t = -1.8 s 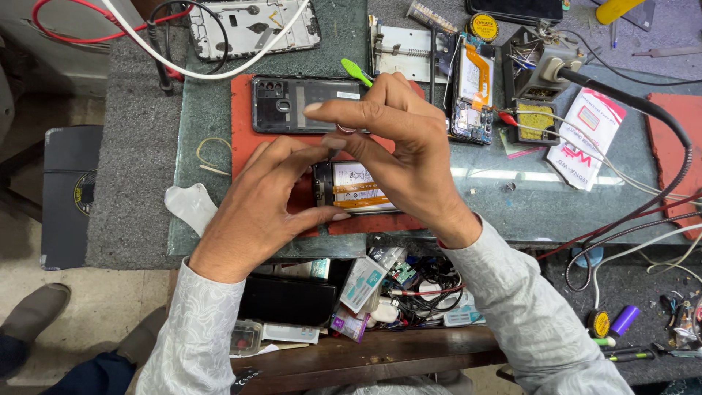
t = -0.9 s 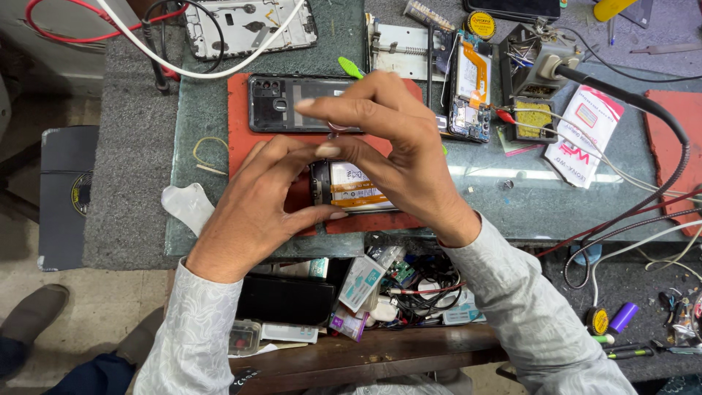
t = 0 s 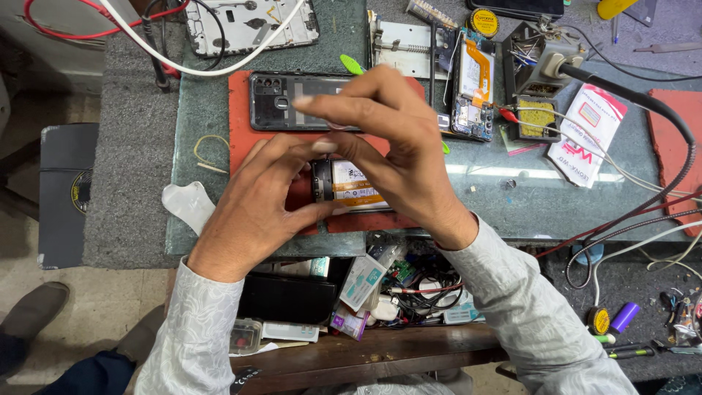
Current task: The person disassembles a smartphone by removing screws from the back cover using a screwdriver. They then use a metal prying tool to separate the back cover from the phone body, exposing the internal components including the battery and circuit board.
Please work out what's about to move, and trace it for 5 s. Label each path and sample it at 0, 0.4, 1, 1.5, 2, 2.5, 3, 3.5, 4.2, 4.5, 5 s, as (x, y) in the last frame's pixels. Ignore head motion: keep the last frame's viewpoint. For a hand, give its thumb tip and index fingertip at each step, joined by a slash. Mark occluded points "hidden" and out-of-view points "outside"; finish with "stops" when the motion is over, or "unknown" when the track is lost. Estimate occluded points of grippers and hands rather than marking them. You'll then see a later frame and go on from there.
grey precision screwdriver with red cap: (335, 127) (331, 127) (340, 126) (370, 133) (387, 163) (387, 166) (397, 163) (335, 153) (320, 153) (318, 155) (309, 160)
left hand: (340, 211)/(325, 150) (336, 198)/(319, 145) (326, 181)/(318, 148) (322, 166)/(313, 152) (326, 165)/(318, 150) (323, 133)/(319, 120) (323, 125)/(326, 105) (321, 217)/(317, 166) (323, 214)/(315, 173) (322, 215)/(315, 171) (321, 214)/(316, 165)
right hand: (324, 139)/(306, 96) (335, 145)/(320, 77) (337, 145)/(334, 79) (360, 146)/(383, 88) (379, 173)/(413, 124) (376, 175)/(414, 126) (389, 171)/(424, 128) (333, 170)/(323, 110) (314, 167)/(302, 111) (310, 173)/(299, 120) (323, 172)/(289, 134)

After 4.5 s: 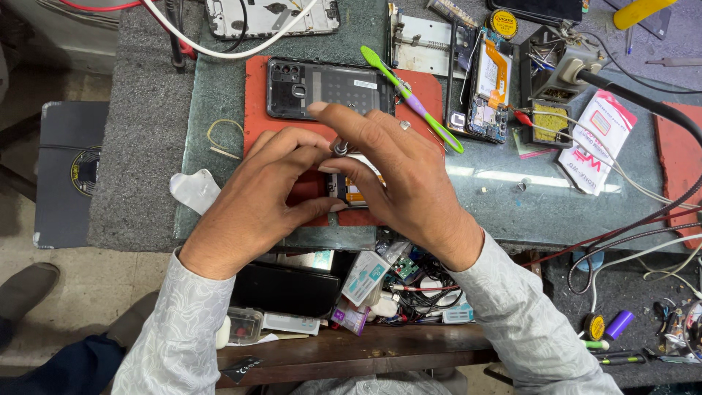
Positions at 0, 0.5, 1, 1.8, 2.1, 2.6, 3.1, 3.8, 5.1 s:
grey precision screwdriver with red cap: (340, 148) (331, 153) (339, 148) (342, 157) (341, 154) (363, 135) (421, 122) (373, 135) (333, 132)
left hand: (336, 209)/(331, 165) (335, 208)/(333, 159) (330, 174)/(335, 151) (337, 173)/(329, 146) (338, 177)/(330, 145) (302, 162)/(307, 136) (352, 154)/(345, 144) (332, 180)/(335, 142) (330, 181)/(328, 145)
right hand: (329, 166)/(325, 112) (342, 166)/(314, 125) (342, 151)/(319, 109) (331, 160)/(317, 114) (332, 167)/(319, 114) (350, 155)/(362, 86) (401, 136)/(455, 75) (362, 152)/(384, 96) (339, 146)/(316, 102)

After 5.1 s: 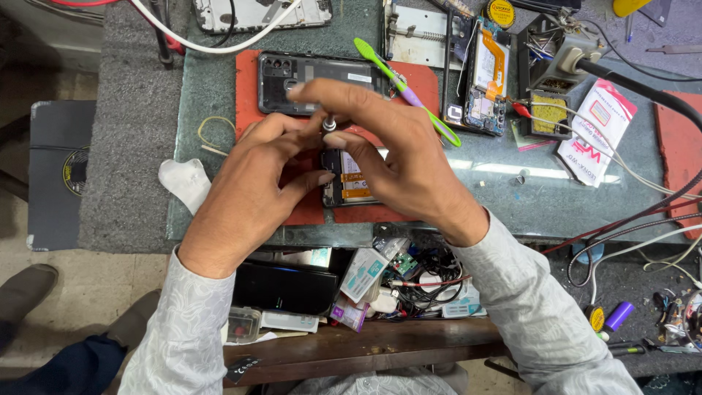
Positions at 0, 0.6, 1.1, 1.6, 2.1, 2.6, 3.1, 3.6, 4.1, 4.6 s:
grey precision screwdriver with red cap: (329, 125) (332, 124) (334, 127) (340, 127) (346, 117) (390, 107) (416, 129) (354, 164) (347, 162) (333, 164)
opened smartphone with white battery and orange ribbons: (366, 178) (373, 179) (373, 179) (373, 179) (377, 178) (381, 176) (381, 176) (379, 179) stops
left hand: (327, 176)/(324, 139) (331, 146)/(319, 132) (335, 153)/(319, 135) (340, 152)/(323, 133) (336, 171)/(327, 130) (327, 142)/(326, 134) (321, 100)/(327, 91) (327, 160)/(329, 148) (327, 160)/(330, 148) (325, 157)/(322, 139)
right hand: (335, 140)/(310, 94) (335, 135)/(314, 72) (341, 140)/(319, 94) (329, 143)/(321, 84) (334, 141)/(337, 60) (370, 124)/(415, 56) (396, 143)/(447, 88) (347, 177)/(358, 119) (339, 180)/(340, 119) (343, 180)/(315, 137)

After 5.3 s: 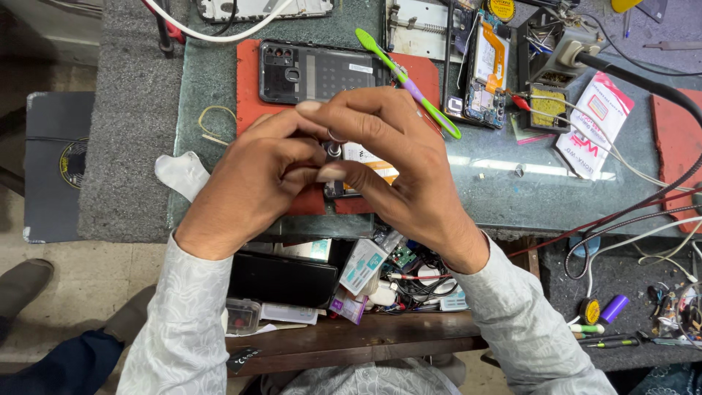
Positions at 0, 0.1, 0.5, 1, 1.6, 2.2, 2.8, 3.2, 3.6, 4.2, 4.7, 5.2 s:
grey precision screwdriver with red cap: (333, 149) (331, 151) (334, 154) (335, 156) (359, 140) (441, 135) (491, 134) (469, 156) (458, 160) (449, 153) stops
left hand: (326, 172)/(318, 167) (325, 173)/(315, 155) (333, 176)/(322, 143) (319, 171)/(327, 152) (335, 205)/(331, 153) (329, 123)/(326, 117) (359, 167)/(354, 136) (389, 203)/(399, 130) (384, 207)/(392, 137) (393, 209)/(403, 148) (431, 175)/(409, 150) (420, 174)/(425, 147)
right hand: (328, 167)/(314, 111) (321, 177)/(315, 117) (323, 177)/(318, 123) (327, 177)/(322, 124) (348, 159)/(358, 97) (416, 140)/(478, 97) (466, 137)/(531, 103) (446, 161)/(499, 126) (434, 165)/(478, 126) (436, 160)/(446, 125) (429, 167)/(447, 120) (423, 175)/(442, 125)

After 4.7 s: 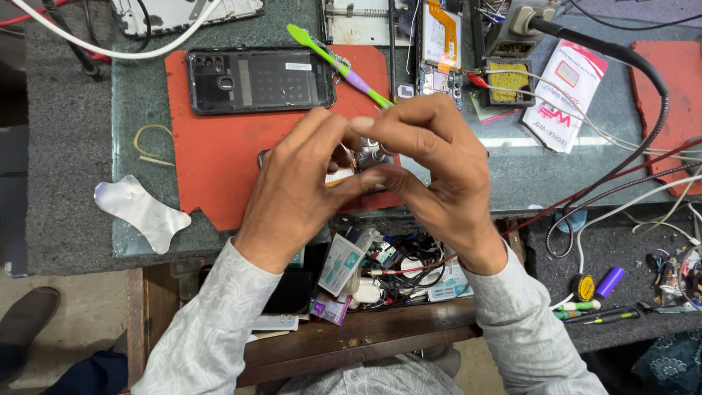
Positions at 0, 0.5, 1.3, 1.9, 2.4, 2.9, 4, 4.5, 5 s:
grey precision screwdriver with red cap: (376, 154) (377, 153) (406, 139) (403, 162) (402, 167) (387, 182) (391, 180) (390, 170) (411, 159)
left hand: (378, 170)/(351, 146) (366, 171)/(366, 141) (359, 186)/(357, 156) (299, 103)/(299, 95) (345, 175)/(354, 159) (362, 196)/(372, 177) (374, 191)/(379, 173) (379, 200)/(366, 165) (371, 207)/(368, 172)
right hand: (365, 165)/(365, 114) (359, 174)/(362, 121) (385, 152)/(418, 90) (388, 174)/(417, 118) (387, 177)/(409, 123) (374, 191)/(386, 156) (395, 171)/(391, 140) (376, 194)/(385, 135) (399, 171)/(428, 109)

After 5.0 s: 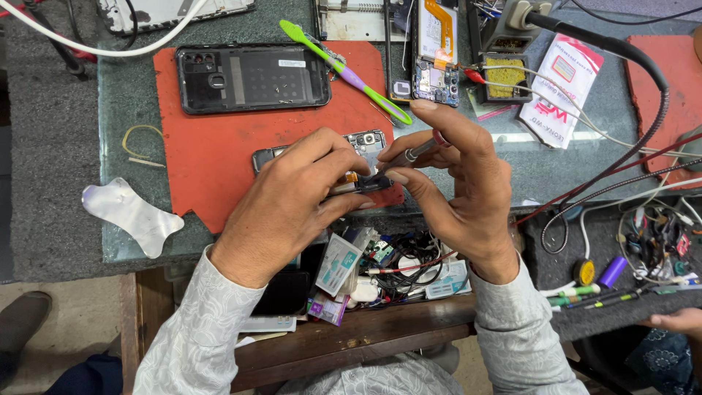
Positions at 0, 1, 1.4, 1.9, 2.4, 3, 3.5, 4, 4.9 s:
grey precision screwdriver with red cap: (408, 156) (432, 165) (426, 172) (419, 176) (418, 174) (427, 163) (454, 152) (427, 158) (414, 159)
left hand: (368, 204)/(364, 169) (275, 100)/(277, 92) (378, 183)/(383, 164) (392, 187)/(400, 172) (402, 193)/(396, 168) (402, 207)/(392, 156) (378, 167)/(375, 158) (277, 97)/(283, 84) (385, 183)/(392, 161)
right hand: (396, 168)/(425, 105) (416, 174)/(450, 125) (401, 180)/(437, 143) (425, 172)/(426, 140) (405, 199)/(420, 142) (410, 180)/(439, 119) (422, 161)/(486, 113) (402, 166)/(445, 120) (408, 172)/(411, 128)

